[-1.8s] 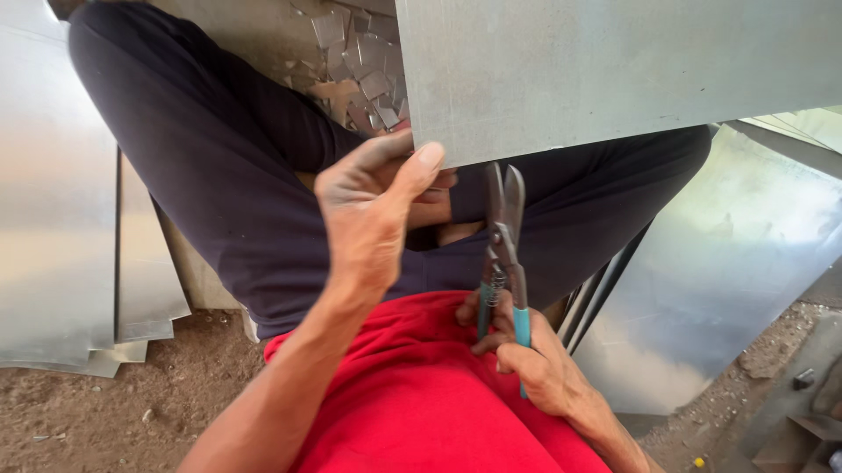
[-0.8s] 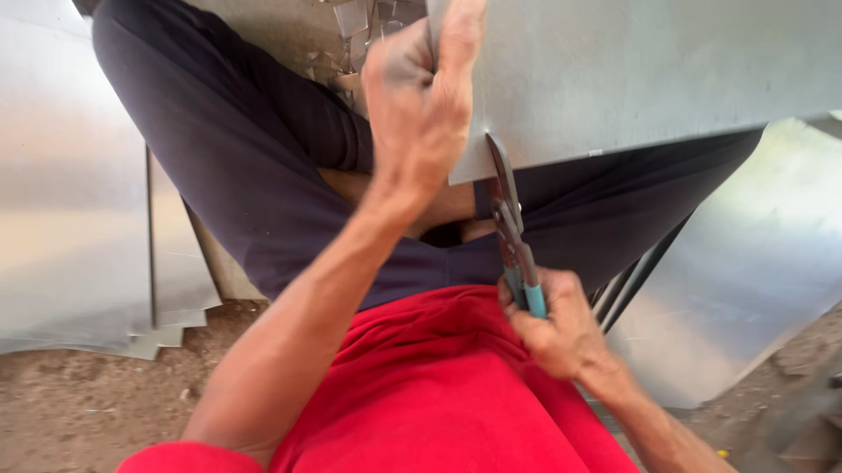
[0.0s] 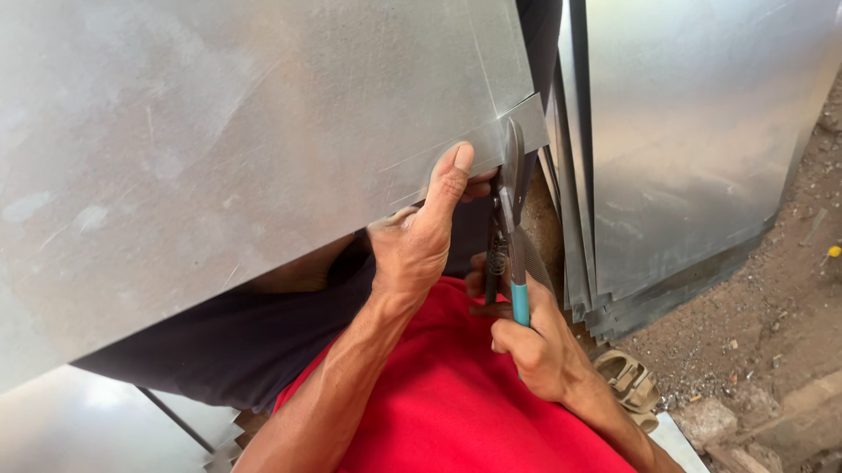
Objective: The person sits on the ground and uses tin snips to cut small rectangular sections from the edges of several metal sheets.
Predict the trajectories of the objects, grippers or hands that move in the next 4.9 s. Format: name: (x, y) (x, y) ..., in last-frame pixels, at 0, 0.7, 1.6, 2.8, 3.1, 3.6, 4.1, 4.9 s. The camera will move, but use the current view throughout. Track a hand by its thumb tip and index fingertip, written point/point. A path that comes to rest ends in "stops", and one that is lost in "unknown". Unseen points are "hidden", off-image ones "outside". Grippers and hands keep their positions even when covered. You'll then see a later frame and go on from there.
tin snips with teal handles: (507, 236) (535, 244) (424, 272) (424, 272) (431, 271) (347, 303) (233, 302) (433, 303)
galvanized metal sheet: (250, 138) (191, 99) (263, 43) (701, 130) stops
galvanized metal sheet: hidden hidden hidden outside outside (229, 5) (203, 63) (272, 113)
left hand: (464, 163)/(467, 150) (513, 128)/(488, 128) (220, 236)/(176, 198) (36, 67)/outside (19, 233)/outside (194, 240)/(213, 220) (196, 250)/(208, 231) (259, 208)/(303, 248)
right hand: (503, 329)/(476, 276) (537, 288)/(532, 272) (482, 221)/(466, 182) (511, 267)/(523, 237) (485, 285)/(510, 281) (455, 345)/(423, 300) (395, 362)/(359, 308) (528, 348)/(488, 302)

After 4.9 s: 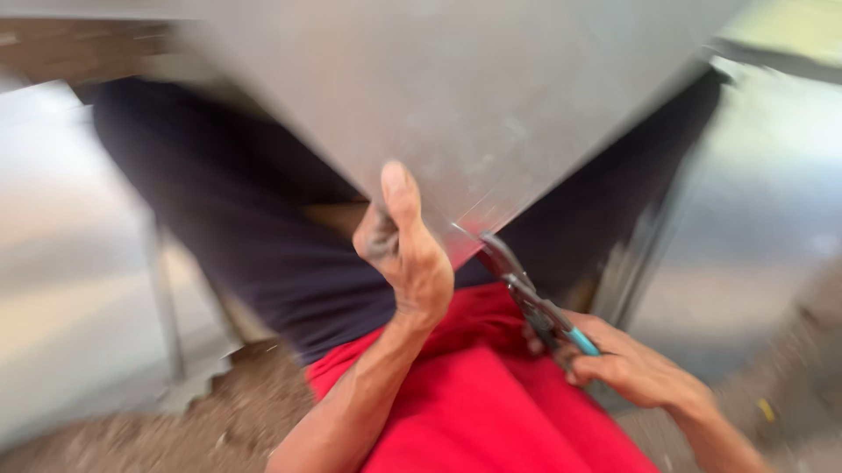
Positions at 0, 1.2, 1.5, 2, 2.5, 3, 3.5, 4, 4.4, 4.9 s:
tin snips with teal handles: (530, 300) (603, 261) (594, 278) (527, 276) (466, 246) (481, 252) (589, 278) (599, 237) (602, 241) (594, 257)
galvanized metal sheet: (454, 99) (382, 98) (376, 94) (617, 72) (564, 78) (585, 79) (389, 91) (409, 97) (391, 87) (372, 82)
left hand: (409, 174)/(421, 222) (568, 170)/(563, 169) (489, 204)/(488, 187) (432, 182)/(438, 181) (429, 183)/(430, 172) (420, 53)/(408, 126) (550, 170)/(551, 164) (568, 177)/(566, 165) (551, 173)/(542, 165) (478, 183)/(477, 172)
right hand: (571, 371)/(530, 324) (592, 316)/(593, 301) (573, 324)/(568, 314) (531, 350)/(503, 316) (494, 337)/(465, 286) (497, 317)/(494, 323) (530, 357)/(506, 291) (542, 331)/(524, 290) (585, 309)/(586, 293) (571, 312)/(569, 304)

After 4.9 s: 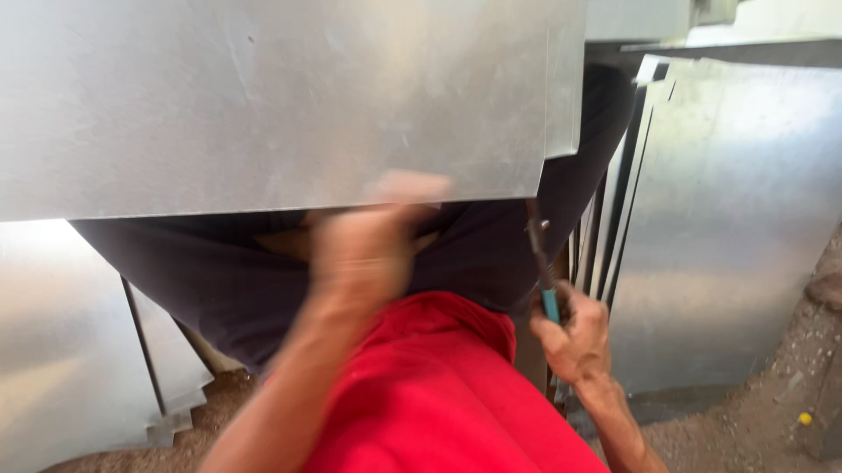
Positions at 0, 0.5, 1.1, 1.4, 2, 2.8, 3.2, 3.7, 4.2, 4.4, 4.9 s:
tin snips with teal handles: (542, 263) (485, 242) (332, 250) (338, 246) (410, 274) (511, 248) (550, 242) (531, 245) (539, 257) (466, 252) (354, 238)
galvanized metal sheet: (289, 102) (350, 14) (224, 62) (209, 63) (272, 75) (327, 115) (321, 101) (275, 90) (241, 94) (420, 44) (298, 70)
left hand: (405, 192)/(412, 181) (287, 151)/(308, 170) (257, 198)/(269, 184) (261, 198)/(272, 185) (251, 131)/(283, 185) (488, 176)/(495, 167) (471, 160)/(474, 158) (510, 177)/(502, 166) (22, 197)/(60, 180) (300, 169)/(314, 172) (292, 180)/(303, 172)
right hand: (543, 320)/(543, 312) (489, 307)/(479, 303) (385, 347)/(362, 293) (389, 337)/(379, 307) (470, 347)/(451, 325) (494, 329)/(483, 282) (568, 301)/(573, 290) (538, 296)/(536, 284) (516, 313)/(503, 301) (482, 321)/(466, 305) (398, 332)/(376, 285)

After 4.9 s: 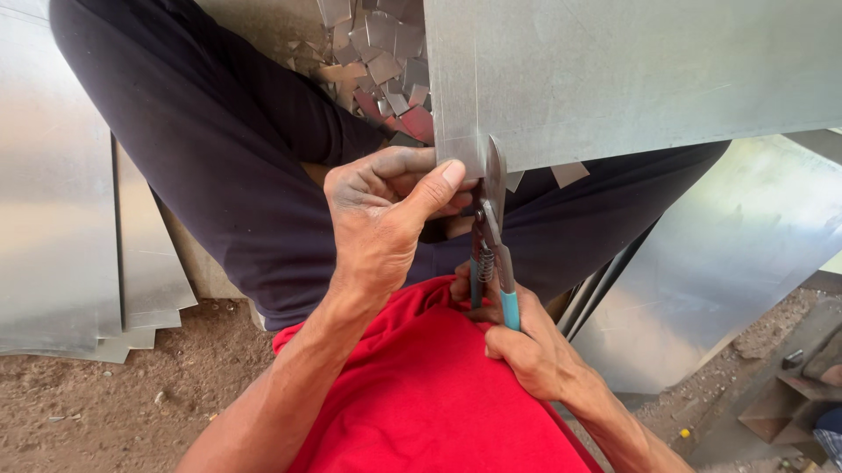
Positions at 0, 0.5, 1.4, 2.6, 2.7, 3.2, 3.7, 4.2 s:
tin snips with teal handles: (491, 239) (497, 242) (627, 258) (522, 280) stops
galvanized metal sheet: (631, 76) (625, 89) (414, 73) outside outside (625, 131) (725, 291) (725, 291)
left hand: (452, 165)/(456, 158) (460, 84)/(444, 125) (637, 185)/(630, 168) (473, 172)/(459, 156) (335, 78)/(323, 68) (610, 199)/(570, 228) (683, 253)/(678, 243) (458, 182)/(460, 163)
right hand: (493, 338)/(460, 282) (499, 321)/(495, 323) (597, 328)/(575, 274) (667, 174)/(638, 171) (650, 176)/(634, 184) (606, 363)/(606, 361) (655, 373)/(663, 368) (528, 214)/(532, 197)

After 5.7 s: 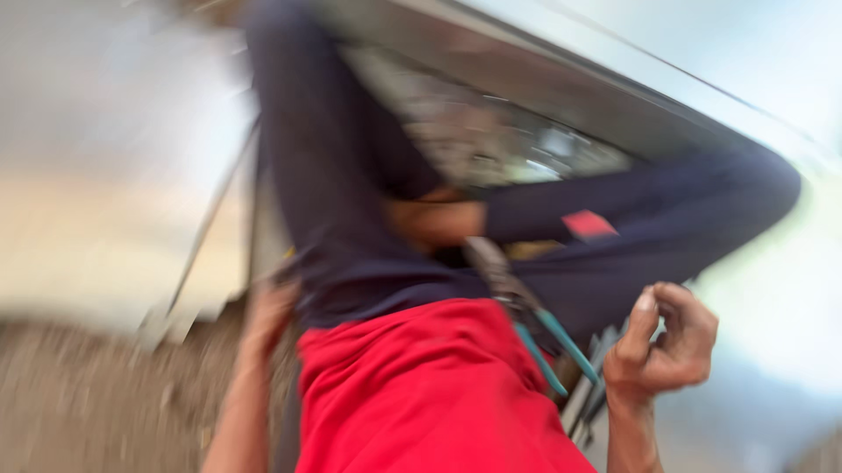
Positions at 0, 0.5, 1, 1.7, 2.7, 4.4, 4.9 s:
tin snips with teal handles: (524, 313) (524, 313) (524, 313) (524, 313) (554, 285) (588, 276) (608, 292)
galvanized metal sheet: (737, 46) (737, 46) (737, 46) (737, 46) (737, 46) hidden (721, 77)
left hand: (303, 274)/(305, 256) (621, 243)/(622, 231) (573, 141)/(565, 131) (506, 207)/(503, 185) (557, 232)/(571, 266) unknown
right hand: (645, 295)/(660, 288) (600, 370)/(621, 368) (642, 330)/(642, 321) (656, 353)/(659, 341) (541, 367)/(551, 340) (555, 339)/(541, 318) (571, 347)/(559, 326)

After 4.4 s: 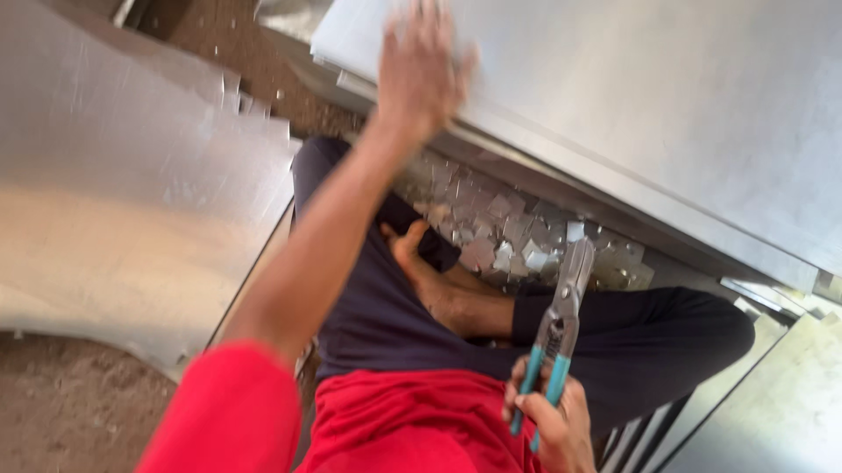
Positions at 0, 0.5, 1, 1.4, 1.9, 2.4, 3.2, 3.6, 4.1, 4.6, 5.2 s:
tin snips with teal handles: (558, 331) (580, 351) (531, 330) (534, 336) (545, 351) (591, 389) (635, 441) (611, 411) (536, 340) (539, 342) (614, 429)
galvanized metal sheet: hidden (655, 154) (632, 182) (617, 194) (607, 204) (512, 200) (497, 189) (486, 178) (648, 213) (636, 220) (552, 190)
right hand: (526, 390)/(515, 370) (543, 400)/(533, 379) (516, 399)/(498, 340) (522, 390)/(511, 365) (560, 418)/(547, 396) (564, 428)/(561, 376) (616, 458)/(612, 449) (581, 452)/(575, 446) (517, 408)/(501, 352) (523, 398)/(515, 381) outside/(576, 433)

